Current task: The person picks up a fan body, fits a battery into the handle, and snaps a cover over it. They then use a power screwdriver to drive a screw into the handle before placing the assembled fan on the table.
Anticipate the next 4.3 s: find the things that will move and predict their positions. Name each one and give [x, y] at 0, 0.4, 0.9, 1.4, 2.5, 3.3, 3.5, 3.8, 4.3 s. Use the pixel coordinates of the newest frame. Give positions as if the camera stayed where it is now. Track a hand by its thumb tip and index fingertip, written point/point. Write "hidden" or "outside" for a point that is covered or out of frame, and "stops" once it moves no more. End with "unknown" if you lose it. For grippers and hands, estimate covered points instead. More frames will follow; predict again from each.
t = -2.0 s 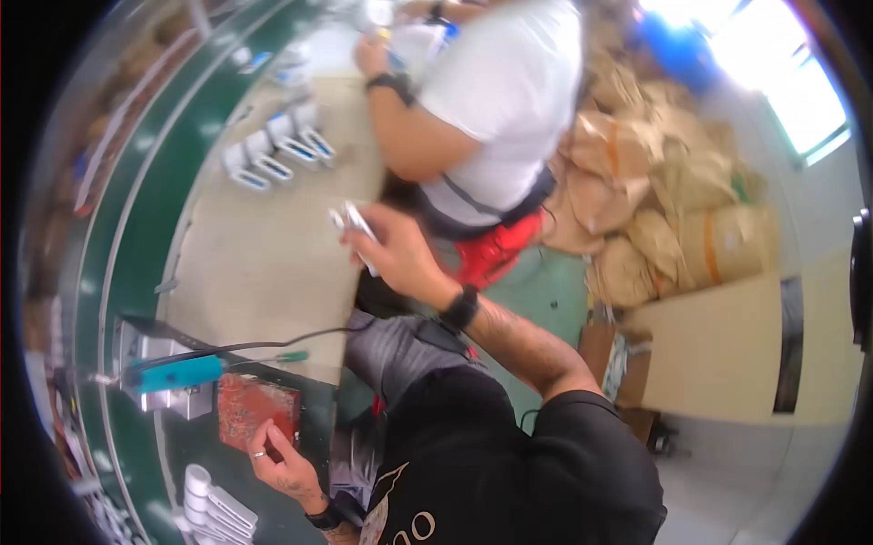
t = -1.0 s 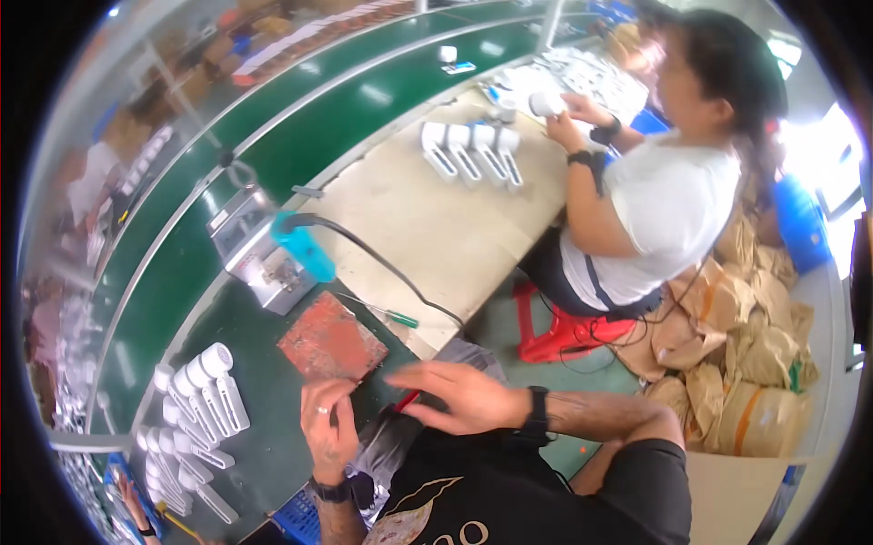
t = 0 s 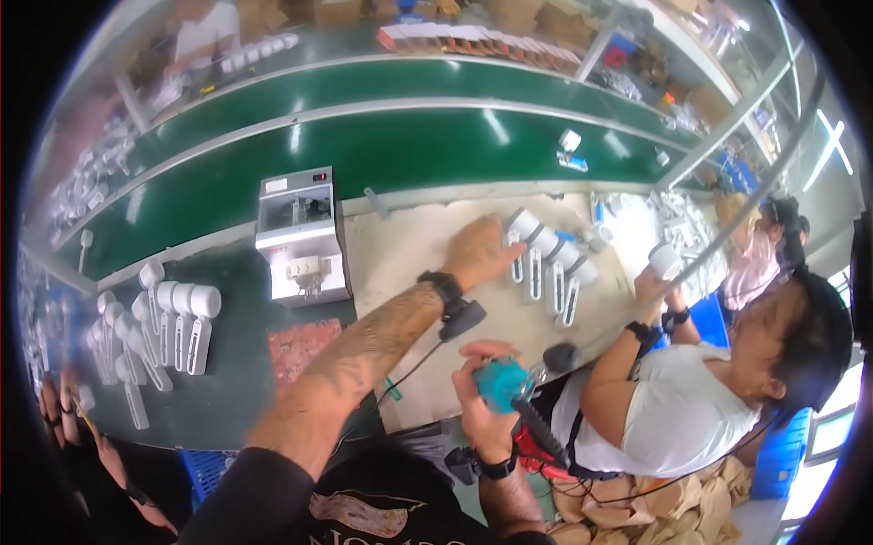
teal power screwdriver: [501, 384] [500, 370] [411, 340] [291, 234] [314, 289] [300, 270] [310, 320] [316, 322] [328, 318]
white handheld fan: [518, 240] [483, 260] [345, 358] [343, 345] stops
left hand: [517, 247]/[495, 238] [471, 273]/[459, 263] [336, 367]/[330, 349] [343, 363]/[337, 330] [343, 363]/[334, 330] [333, 356]/[331, 329] [332, 355]/[331, 329] [334, 355]/[333, 328] [338, 363]/[335, 332]
right hand: [445, 374]/[474, 351] [455, 364]/[476, 337] [441, 334]/[408, 309] [295, 226]/[298, 229] [322, 292]/[331, 295] [304, 263]/[311, 263] [324, 317]/[335, 298] [330, 321]/[340, 309] [341, 321]/[345, 316]

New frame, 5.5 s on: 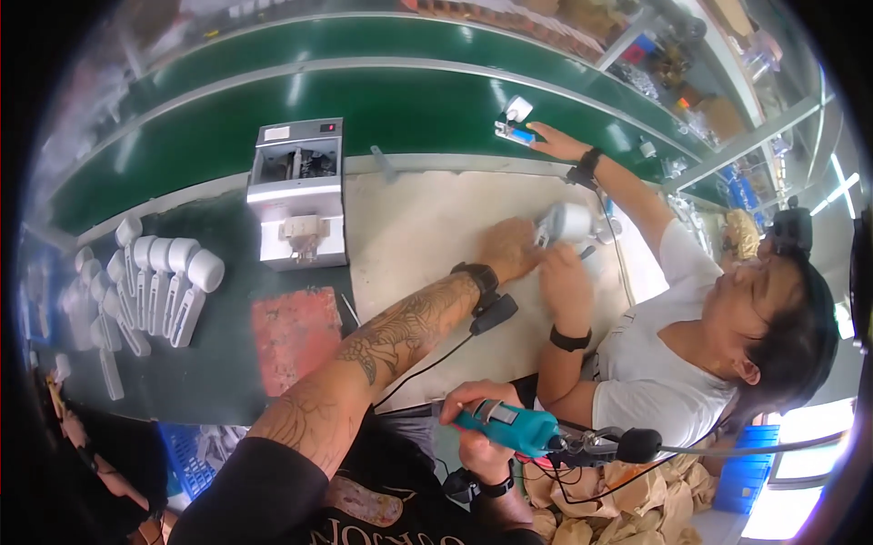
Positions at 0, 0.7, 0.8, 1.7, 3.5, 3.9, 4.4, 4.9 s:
teal power screwdriver: [510, 426] [487, 392] [475, 367] [362, 336] [322, 187] [350, 264] [358, 265] [327, 184]
white handheld fan: [548, 229] [417, 244] [369, 279] [312, 347] [304, 331] [301, 334] [308, 330] [296, 334]
left hand: [532, 254]/[522, 236] [426, 262]/[409, 250] [382, 297]/[371, 278] [333, 360]/[326, 332] [333, 339]/[327, 308] [328, 343]/[320, 302] [332, 341]/[324, 310] [323, 339]/[320, 305]
right hand: [461, 442]/[465, 391] [438, 407]/[440, 360] [423, 384]/[427, 338] [340, 354]/[329, 296] [293, 188]/[292, 194] [312, 273]/[321, 253] [320, 274]/[329, 275] [292, 187]/[295, 191]

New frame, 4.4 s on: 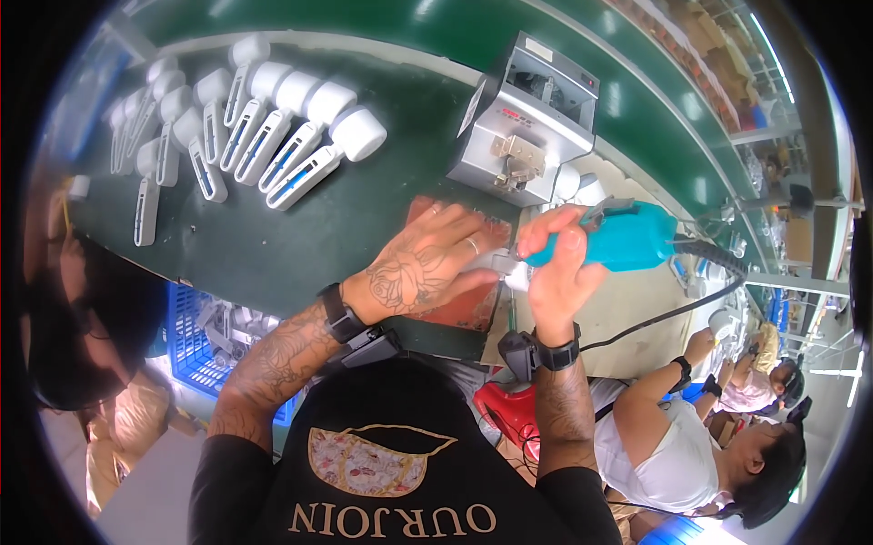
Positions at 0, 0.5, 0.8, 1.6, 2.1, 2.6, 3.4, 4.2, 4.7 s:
teal power screwdriver: [607, 238] [617, 150] [635, 211] [603, 272] [644, 374] [634, 374] [659, 392] [668, 392] [667, 395]
white handheld fan: [499, 264] [497, 262] [500, 263] [495, 260] [454, 270] [104, 203] [117, 199] stops
white handheld fan: hidden hidden hidden hidden [546, 216] [546, 216] [546, 216] [579, 228] [578, 226]
white handheld fan: hidden hidden hidden hidden [564, 226] [564, 226] [579, 222] [598, 247] [598, 247]
left hand: [486, 278]/[496, 244] [481, 272]/[499, 238] [478, 268]/[494, 238] [480, 270]/[498, 234] [409, 281]/[413, 251] [129, 203]/[118, 194] [560, 258]/[559, 214] [559, 254]/[550, 219] [572, 245]/[553, 223]
right hand: [573, 226]/[550, 222] [585, 128]/[563, 126] [598, 189]/[566, 177] [574, 262]/[556, 251] [677, 373]/[634, 330] [628, 383]/[587, 328] [604, 395]/[589, 340] stops

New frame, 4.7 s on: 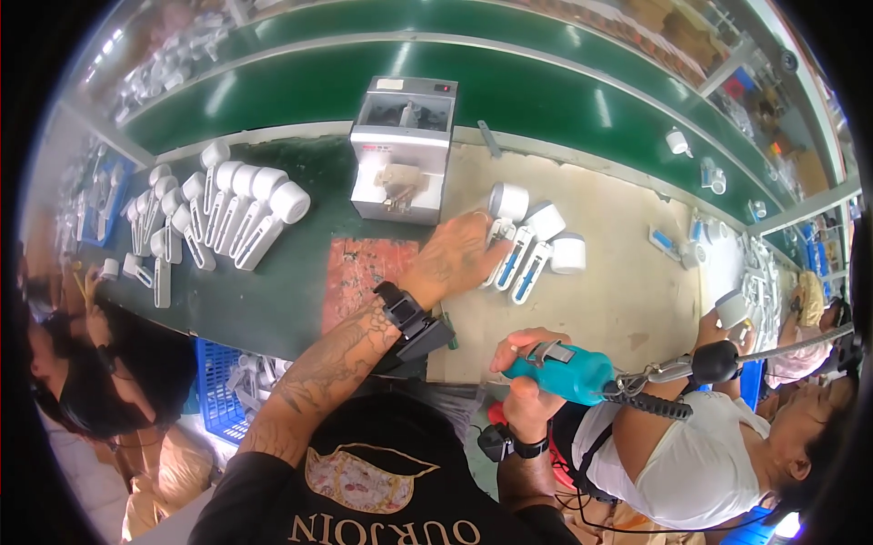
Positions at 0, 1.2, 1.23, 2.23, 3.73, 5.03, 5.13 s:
teal power screwdriver: [566, 372] [540, 276] [534, 269] [500, 221] stops
white handheld fan: [502, 225] [384, 294] [378, 294] [366, 305] [355, 304] stops
white fan handle cover: hidden [390, 331] [387, 330] [448, 325] [430, 332] [414, 324] [414, 328]
left hand: [508, 247]/[488, 231] [399, 306]/[414, 292] [393, 307]/[409, 293] [384, 310]/[408, 300] [379, 319]/[394, 296] [389, 334]/[397, 295] [374, 322]/[394, 294]
right hand: [516, 394]/[517, 333] [500, 285]/[541, 249] [497, 283]/[542, 249] [422, 335]/[439, 302] [416, 336]/[416, 315] [401, 334]/[426, 294] [402, 336]/[424, 296]

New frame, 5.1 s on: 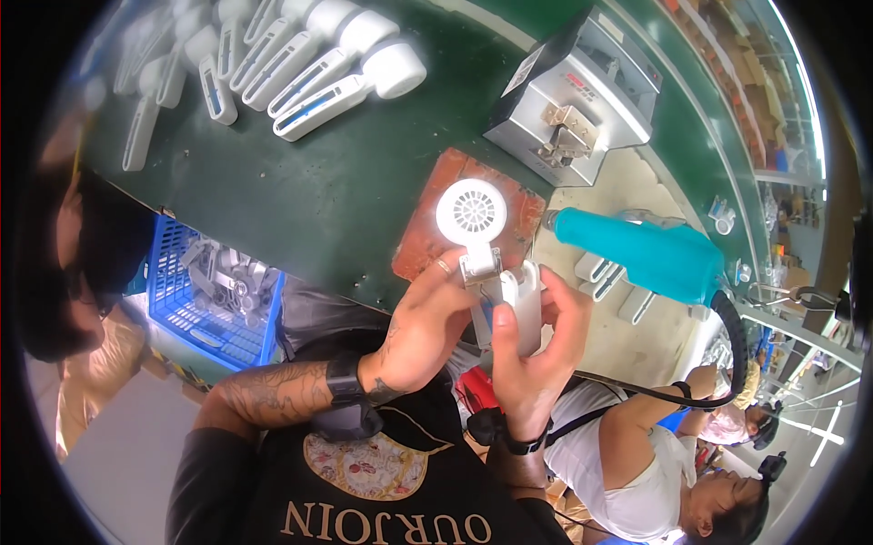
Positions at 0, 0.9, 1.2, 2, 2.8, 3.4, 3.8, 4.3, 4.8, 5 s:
white handheld fan: [477, 255] [443, 234] [444, 224] [454, 242] [452, 250] [457, 255] [453, 249] [454, 251] [451, 250] [446, 242]
white fan handle cover: [522, 305] [476, 282] [483, 275] [481, 287] [483, 347] [489, 360] [548, 326] [555, 290] [574, 277] [574, 277]
green-handled manual screwdriver: [526, 289] [526, 289] [526, 289] [526, 289] [526, 289] [526, 289] [527, 290] [528, 291] [529, 292] [567, 297]
left hand: [474, 280]/[497, 249] [458, 257]/[473, 219] [457, 251]/[474, 212] [460, 250]/[477, 236] [462, 274]/[479, 240] [468, 281]/[485, 241] [464, 267]/[488, 241] [458, 255]/[479, 244] [456, 256]/[477, 242] [455, 259]/[471, 236]
right hand: [504, 309]/[545, 272] [460, 333]/[511, 279] [451, 318]/[467, 299] [454, 302]/[500, 266] [440, 362]/[491, 311] [433, 372]/[495, 323] [492, 361]/[519, 311] [520, 311]/[554, 279] [524, 302]/[544, 289] [556, 327]/[566, 313]

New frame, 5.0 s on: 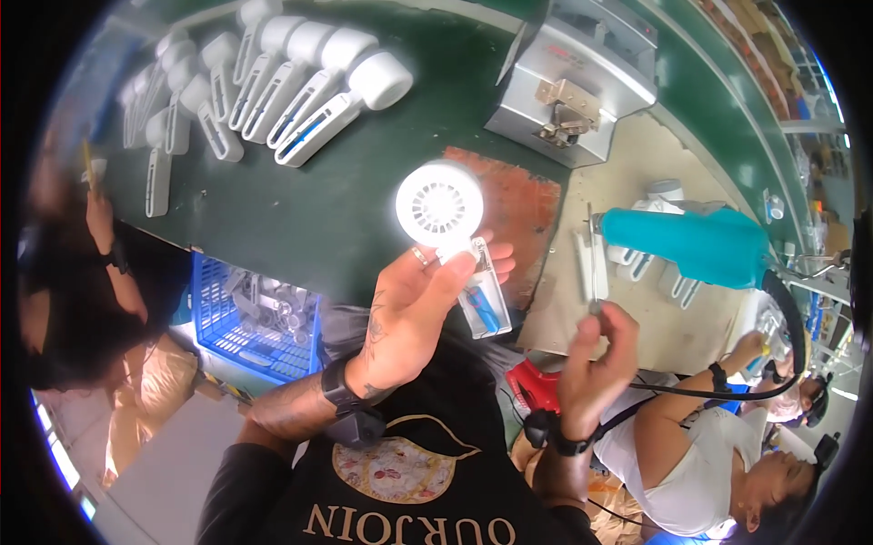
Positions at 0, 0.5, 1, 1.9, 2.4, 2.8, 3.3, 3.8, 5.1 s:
white handheld fan: [456, 244] [438, 234] [439, 233] [452, 241] [451, 242] [448, 242] [457, 247] [456, 251] [451, 244]
green-handled manual screwdriver: [595, 286] [543, 341] [540, 343] [525, 353] [548, 353] [545, 351] [581, 360] [566, 355] [559, 288]
left hand: [465, 261]/[482, 235] [445, 249]/[464, 218] [446, 250]/[466, 219] [461, 259]/[476, 226] [459, 257]/[474, 227] [455, 255]/[473, 225] [451, 246]/[486, 237] [452, 252]/[485, 243] [448, 245]/[477, 234]
right hand: [588, 319]/[598, 302] [550, 365]/[565, 337] [544, 363]/[560, 338] [520, 371]/[536, 346] [538, 394]/[558, 347] [534, 389]/[558, 345] [600, 388]/[598, 345] [566, 375]/[569, 342] [539, 303]/[558, 273]

